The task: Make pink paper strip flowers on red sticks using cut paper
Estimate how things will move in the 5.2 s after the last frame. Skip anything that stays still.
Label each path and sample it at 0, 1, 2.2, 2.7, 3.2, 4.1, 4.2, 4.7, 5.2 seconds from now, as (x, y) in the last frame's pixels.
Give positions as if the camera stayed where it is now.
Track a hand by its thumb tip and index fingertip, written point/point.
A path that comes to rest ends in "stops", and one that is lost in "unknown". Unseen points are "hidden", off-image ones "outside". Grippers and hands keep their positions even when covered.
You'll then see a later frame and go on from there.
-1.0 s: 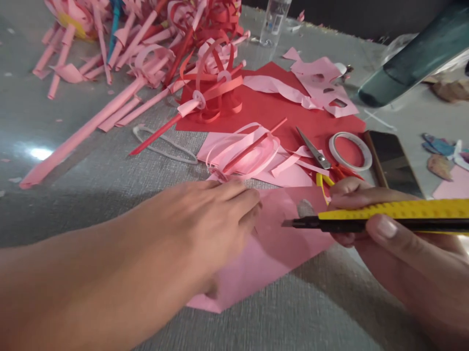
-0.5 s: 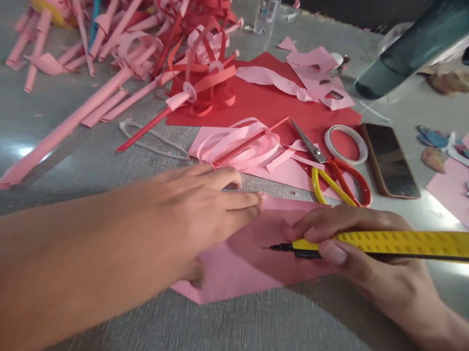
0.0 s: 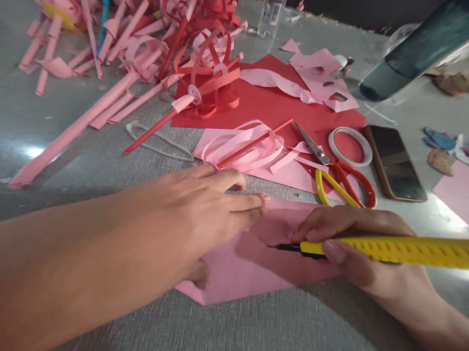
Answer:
yellow utility knife: (385, 251) (380, 292) (364, 297) (379, 282) (395, 264) (380, 254) (380, 253) (383, 248) (395, 243)
right hand: (310, 239)/(308, 240) (308, 254)/(320, 253) (306, 255)/(311, 259) unknown

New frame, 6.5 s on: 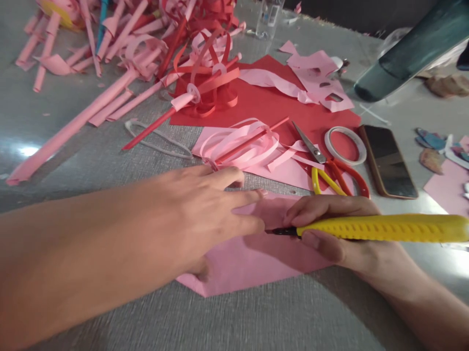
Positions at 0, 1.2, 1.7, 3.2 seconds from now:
yellow utility knife: (375, 228) (373, 234) (375, 226) (370, 246)
left hand: (211, 258)/(247, 230) (216, 259)/(249, 228) (217, 267)/(254, 232) (217, 261)/(255, 223)
right hand: (298, 242)/(297, 228) (297, 238)/(296, 231) (298, 227)/(297, 218) (291, 221)/(290, 216)

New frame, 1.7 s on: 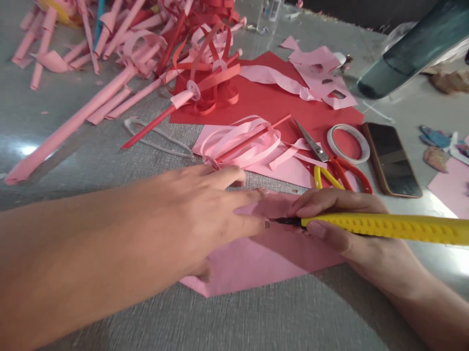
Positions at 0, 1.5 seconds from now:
yellow utility knife: (381, 226) (376, 246)
right hand: (300, 227)/(300, 218) (293, 221)/(293, 215)

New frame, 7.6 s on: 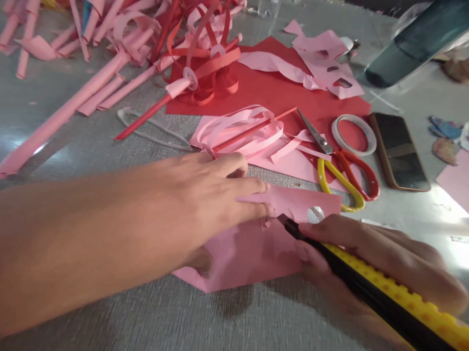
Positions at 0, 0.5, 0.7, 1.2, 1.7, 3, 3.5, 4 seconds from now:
yellow utility knife: (374, 289) (354, 290) (349, 287) (382, 226) (383, 225) (358, 192) (373, 190) (392, 189)
right hand: (303, 252)/(304, 228) (299, 273)/(306, 241) (290, 283)/(292, 252) (324, 237)/(338, 216) (324, 232)/(325, 200) (313, 206)/(324, 189) (324, 198)/(340, 188) (343, 192)/(353, 181)

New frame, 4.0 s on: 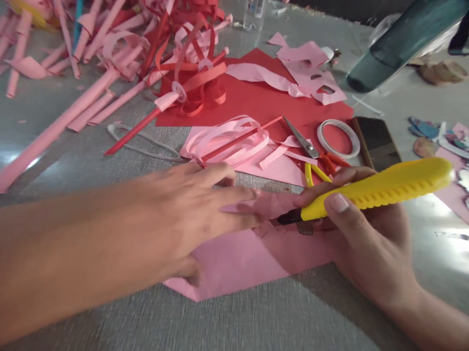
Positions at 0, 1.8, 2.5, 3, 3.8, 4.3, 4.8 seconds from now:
yellow utility knife: (366, 193) (304, 280) (300, 269) (291, 254) (313, 228) (308, 212) (313, 220)
folded pink paper sheet with cutouts: (249, 248) hidden (238, 246) (251, 250) (249, 276) (263, 265) (256, 266)
right hand: (324, 197)/(334, 186) (284, 246)/(266, 240) (285, 239)/(262, 228) (294, 241)/(269, 225) (301, 232)/(298, 222) (295, 227)/(295, 207) (293, 229)/(299, 213)

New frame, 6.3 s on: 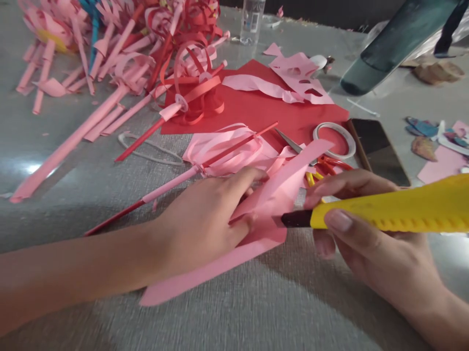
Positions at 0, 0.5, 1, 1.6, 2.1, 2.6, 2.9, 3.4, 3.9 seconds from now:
yellow utility knife: (388, 212) (372, 211) (365, 209) (362, 208) (370, 210) (372, 210) (378, 215) (373, 232) (375, 224)
left hand: (247, 213)/(263, 184) (253, 217)/(282, 197) (249, 214)/(273, 187) (249, 214)/(272, 193) (255, 214)/(268, 202) (257, 204)/(261, 208) (262, 203)/(260, 209) (257, 199)/(256, 208) (255, 199)/(255, 208)
right hand: (320, 214)/(319, 193) (306, 208)/(306, 207) (301, 205)/(303, 212) (299, 199)/(309, 216) (300, 200)/(306, 215) (300, 199)/(307, 214) (297, 203)/(305, 213) (284, 225)/(296, 221) (291, 210)/(300, 211)

